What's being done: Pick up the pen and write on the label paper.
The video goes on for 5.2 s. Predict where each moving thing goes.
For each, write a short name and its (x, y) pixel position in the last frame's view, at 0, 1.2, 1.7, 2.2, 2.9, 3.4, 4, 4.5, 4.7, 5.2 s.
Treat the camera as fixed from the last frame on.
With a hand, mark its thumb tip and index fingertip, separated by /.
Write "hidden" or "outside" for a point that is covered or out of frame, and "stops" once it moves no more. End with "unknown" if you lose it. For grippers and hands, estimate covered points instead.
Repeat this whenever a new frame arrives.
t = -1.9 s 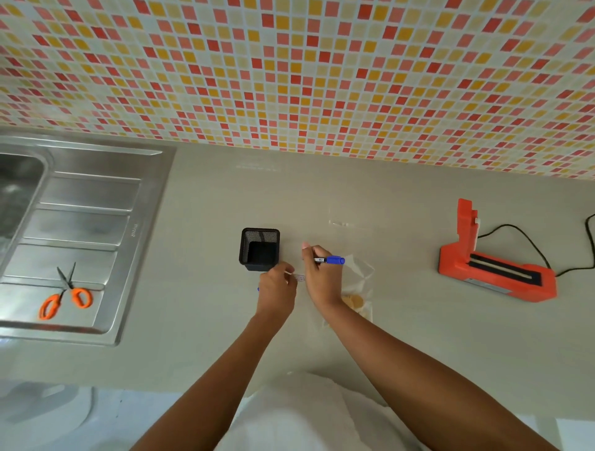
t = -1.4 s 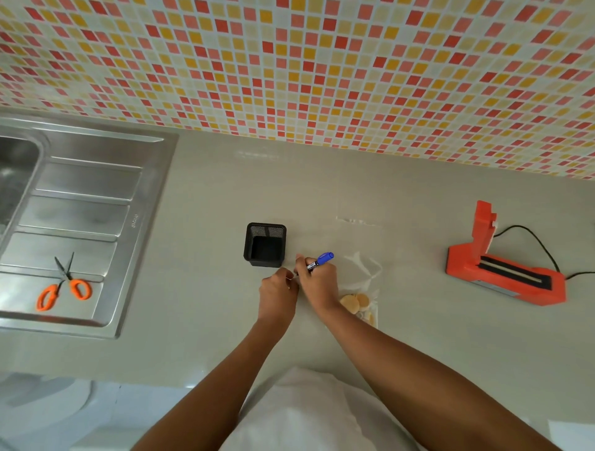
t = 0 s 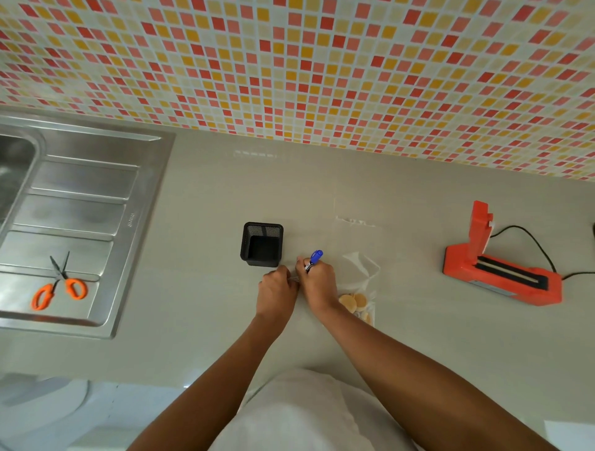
left hand: (287, 279)/(286, 284) (284, 276)/(285, 283) (286, 278)/(286, 285) (285, 279)/(287, 285) (285, 274)/(285, 282) (286, 278)/(288, 283) (285, 277)/(287, 283) (288, 277)/(283, 282) (282, 282)/(275, 289) (254, 285)/(243, 274)
right hand: (300, 259)/(306, 278) (295, 262)/(302, 281) (296, 263)/(304, 283) (296, 262)/(304, 282) (295, 265)/(304, 283) (299, 263)/(304, 282) (302, 261)/(307, 282) (302, 252)/(291, 268) stops

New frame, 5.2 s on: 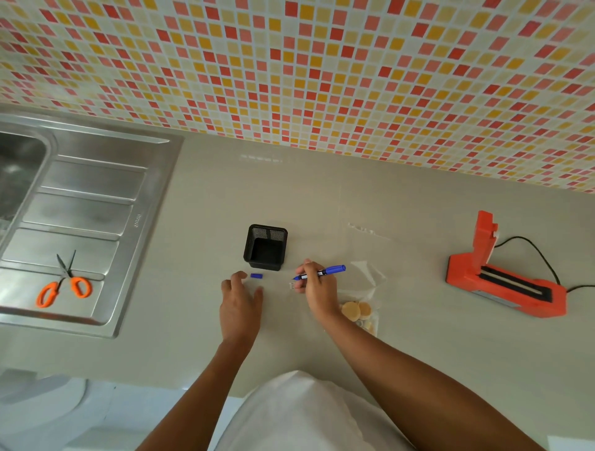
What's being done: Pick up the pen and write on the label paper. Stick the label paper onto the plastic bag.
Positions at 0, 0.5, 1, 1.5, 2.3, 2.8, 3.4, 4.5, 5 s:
blue marker pen: (320, 272) (318, 270) (319, 270) (320, 270) (325, 274) (254, 224) hidden (272, 254) (272, 254)
small blue pen cap: (257, 276) (278, 284) (288, 286) (289, 284) (297, 278) (242, 215) hidden (258, 251) (258, 251)
small white printed label: (292, 285) (294, 287) hidden hidden hidden (293, 283) (297, 282) (301, 282) (307, 278)
left hand: (257, 289)/(246, 278) (272, 286)/(274, 283) (282, 290)/(285, 289) (283, 288)/(286, 286) (288, 277)/(294, 285) (232, 208)/(237, 210) (260, 241)/(257, 243) (290, 284)/(289, 281) (307, 283)/(302, 277)
right hand: (306, 269)/(298, 276) (312, 255)/(303, 280) (316, 252)/(304, 281) (322, 252)/(306, 279) (308, 259)/(304, 282) (298, 274)/(294, 280) (311, 270)/(305, 271) (307, 285)/(305, 271) (307, 280)/(307, 281)

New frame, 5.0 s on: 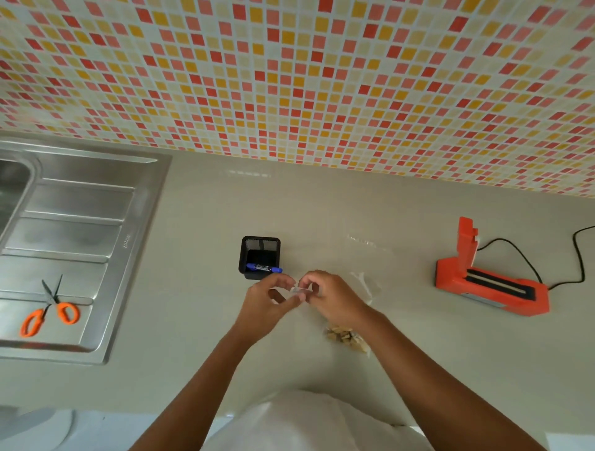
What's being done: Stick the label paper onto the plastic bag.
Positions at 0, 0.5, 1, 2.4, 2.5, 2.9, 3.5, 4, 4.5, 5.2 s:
small white printed label: (300, 291) (363, 291) (384, 322) (331, 334) (334, 331) (338, 326) (337, 308) (343, 286) (338, 281) (363, 294)
left hand: (300, 296)/(295, 290) (342, 286)/(350, 294) (359, 317)/(367, 328) (317, 316)/(326, 335) (319, 314)/(331, 332) (329, 314)/(334, 334) (322, 295)/(328, 311) (330, 277)/(341, 288) (322, 271)/(333, 279) (295, 306)/(296, 314)
right hand: (300, 293)/(300, 294) (353, 288)/(348, 297) (371, 314)/(368, 329) (332, 317)/(329, 325) (335, 315)/(330, 322) (334, 309)/(333, 314) (336, 294)/(334, 300) (339, 274)/(340, 279) (337, 270)/(338, 277) (362, 287)/(362, 286)

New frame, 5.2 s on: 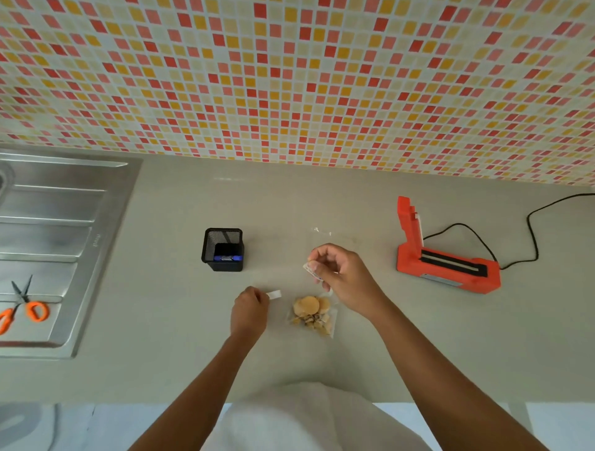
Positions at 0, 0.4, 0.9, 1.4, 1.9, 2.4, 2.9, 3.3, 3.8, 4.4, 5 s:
small white printed label: (311, 271) (304, 278) (320, 280) stops
white label backing strip: (273, 295) (305, 274) stops
left hand: (259, 292)/(261, 301) (268, 290)/(268, 289) (315, 282)/(315, 283) (317, 278)/(319, 278) (316, 270)/(315, 276) (318, 270)/(315, 275) (319, 273)/(313, 276) (314, 266)/(307, 270) (319, 270)/(309, 271) (314, 271)/(309, 271) (302, 285)/(291, 283)
right hand: (310, 265)/(311, 264) (307, 284)/(306, 272) (317, 282)/(320, 268) (330, 282)/(332, 277) (327, 278)/(333, 275) (328, 280)/(333, 275) (330, 279)/(332, 274) (334, 279)/(339, 275) (332, 277)/(338, 274) (329, 279)/(337, 275) (338, 285)/(349, 285)

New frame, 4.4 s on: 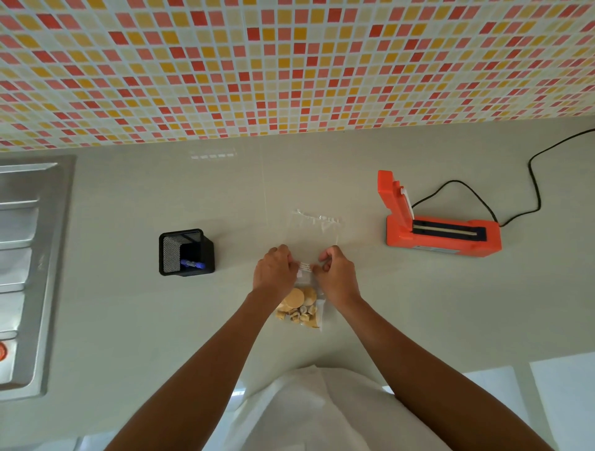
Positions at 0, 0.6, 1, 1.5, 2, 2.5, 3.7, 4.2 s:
blue marker pen: (192, 264) (192, 264) (192, 264) (192, 264) (192, 264) (192, 264) hidden (214, 206)
small white printed label: (306, 268) (306, 267) (301, 248) (288, 199) stops
clear plastic bag of biscuits: (306, 279) (306, 279) (300, 261) (291, 211) (289, 206) stops
black mesh pen holder: (187, 252) (187, 252) (187, 252) (187, 252) (187, 252) (187, 253) (194, 200) (194, 200)
left hand: (295, 260)/(289, 261) (283, 279)/(270, 278) (281, 268)/(276, 271) (271, 222)/(266, 224) (253, 215)/(244, 206) (172, 242)/(165, 250) (243, 198)/(231, 182) (403, 264)/(378, 229)
right hand: (313, 267)/(321, 261) (323, 274)/(335, 271) (317, 270)/(318, 254) (311, 216)/(310, 203) (281, 229)/(286, 213) (216, 265)/(214, 248) (276, 228)/(271, 215) (452, 276)/(451, 268)

